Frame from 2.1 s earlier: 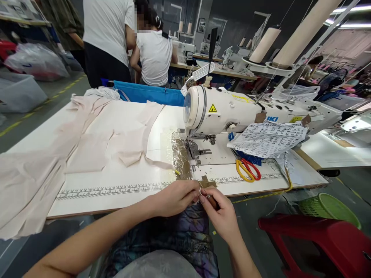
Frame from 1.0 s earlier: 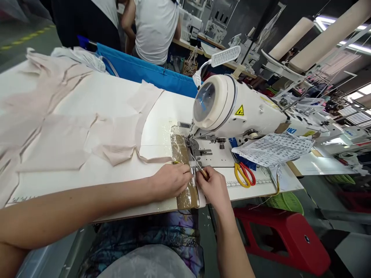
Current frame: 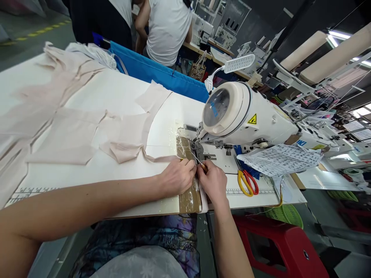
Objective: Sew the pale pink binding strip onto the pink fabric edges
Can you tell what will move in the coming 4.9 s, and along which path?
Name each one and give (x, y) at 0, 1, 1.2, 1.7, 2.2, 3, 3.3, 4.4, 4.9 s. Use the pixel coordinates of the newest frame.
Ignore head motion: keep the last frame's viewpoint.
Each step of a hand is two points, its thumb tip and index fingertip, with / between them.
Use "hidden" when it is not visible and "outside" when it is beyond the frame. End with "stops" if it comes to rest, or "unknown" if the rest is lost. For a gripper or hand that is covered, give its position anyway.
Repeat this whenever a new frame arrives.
pale pink fabric garment piece: (123, 133) (123, 133) (123, 133) (123, 133) (123, 133) (123, 133) (123, 133) (140, 122) (130, 120)
pale pink binding strip: (203, 198) (204, 195) (203, 193) (204, 193) (204, 192) (201, 194) (202, 192) (218, 194) (218, 194)
wooden-handled awl: (202, 165) (211, 185) (208, 183) (210, 186) (207, 180) (203, 172) (213, 186) (212, 154) (213, 156)
left hand: (193, 177)/(190, 173) (194, 179)/(190, 174) (194, 178)/(191, 173) (194, 179)/(191, 173) (194, 178)/(191, 173) (193, 179)/(190, 173) (193, 179)/(190, 173) (171, 141)/(172, 143) (167, 133)/(165, 135)
right hand: (201, 167)/(200, 170) (211, 182)/(206, 179) (208, 181)/(204, 176) (210, 183)/(206, 180) (208, 178)/(204, 174) (203, 170)/(199, 167) (214, 187)/(210, 183) (218, 145)/(219, 144) (227, 152)/(224, 156)

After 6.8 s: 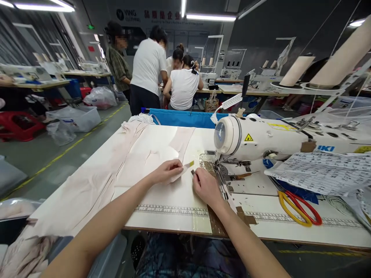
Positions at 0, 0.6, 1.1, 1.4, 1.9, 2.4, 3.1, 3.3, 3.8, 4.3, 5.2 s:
pale pink fabric garment piece: (166, 155) (170, 176) (180, 186) (182, 175) (180, 172) (180, 171) (179, 172) (179, 172) (179, 174) (180, 176) (180, 178)
small flat metal gauge: (193, 172) (195, 175) (198, 240) (219, 240) (194, 193) (192, 192) (195, 198) (193, 197) (198, 214) (197, 202) (201, 209)
left hand: (185, 168)/(180, 171) (185, 220)/(180, 224) outside (187, 208)/(194, 198) (181, 206)/(191, 196) (181, 205)/(190, 196) (180, 209)/(190, 200) (179, 211)/(190, 201) (179, 212)/(189, 201) (181, 211)/(191, 203) (180, 213)/(191, 205)
right hand: (196, 174)/(195, 180) (194, 173)/(197, 182) (201, 238)/(207, 256) (222, 244)/(222, 258) (195, 196)/(193, 191) (193, 194)/(191, 192) (197, 201)/(194, 199) (195, 200)/(192, 199) (199, 217)/(196, 217) (199, 206)/(196, 203) (203, 211)/(201, 208)

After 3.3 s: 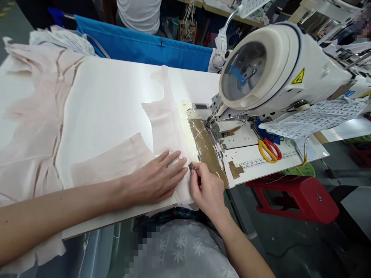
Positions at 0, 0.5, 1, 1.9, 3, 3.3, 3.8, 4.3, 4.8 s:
pale pink fabric garment piece: (166, 140) (167, 142) (169, 144) (170, 146) (174, 142) (175, 144) (177, 147) (179, 147) (180, 148)
small flat metal gauge: (191, 167) (198, 183) (196, 171) (202, 177) (196, 170) (195, 169) (208, 180) (200, 177) (208, 189)
left hand: (177, 185)/(186, 171) (177, 185)/(186, 171) (180, 185)/(188, 173) (180, 188)/(188, 175) (181, 184)/(191, 172) (182, 185)/(192, 173) (181, 187)/(191, 174) (181, 189)/(194, 178) (178, 191)/(194, 179)
right hand: (195, 171)/(190, 168) (202, 186)/(197, 186) (200, 175)/(195, 172) (205, 181)/(201, 176) (199, 174)/(193, 171) (199, 173)/(194, 170) (212, 184)/(206, 183) (205, 181)/(199, 178) (214, 193)/(207, 191)

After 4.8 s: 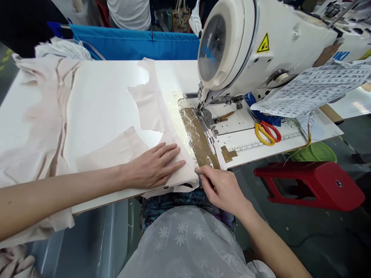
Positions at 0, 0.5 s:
right hand: (202, 175)/(197, 174) (208, 177)/(204, 181)

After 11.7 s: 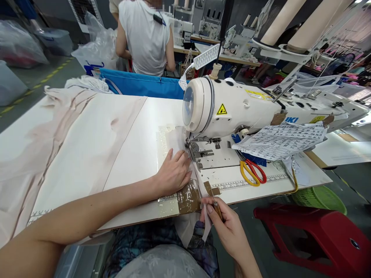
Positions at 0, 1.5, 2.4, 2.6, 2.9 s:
pale pink fabric garment piece: (183, 181) (191, 188) (189, 190) (189, 190) (189, 185)
wooden-handled awl: (217, 208) (216, 222) stops
left hand: (191, 171)/(191, 162) (186, 158)/(187, 156) (187, 168)/(191, 161) stops
right hand: (207, 204)/(201, 205) (207, 219)/(199, 219) (206, 217)/(199, 218) (205, 217)/(199, 218) (207, 219)/(201, 221)

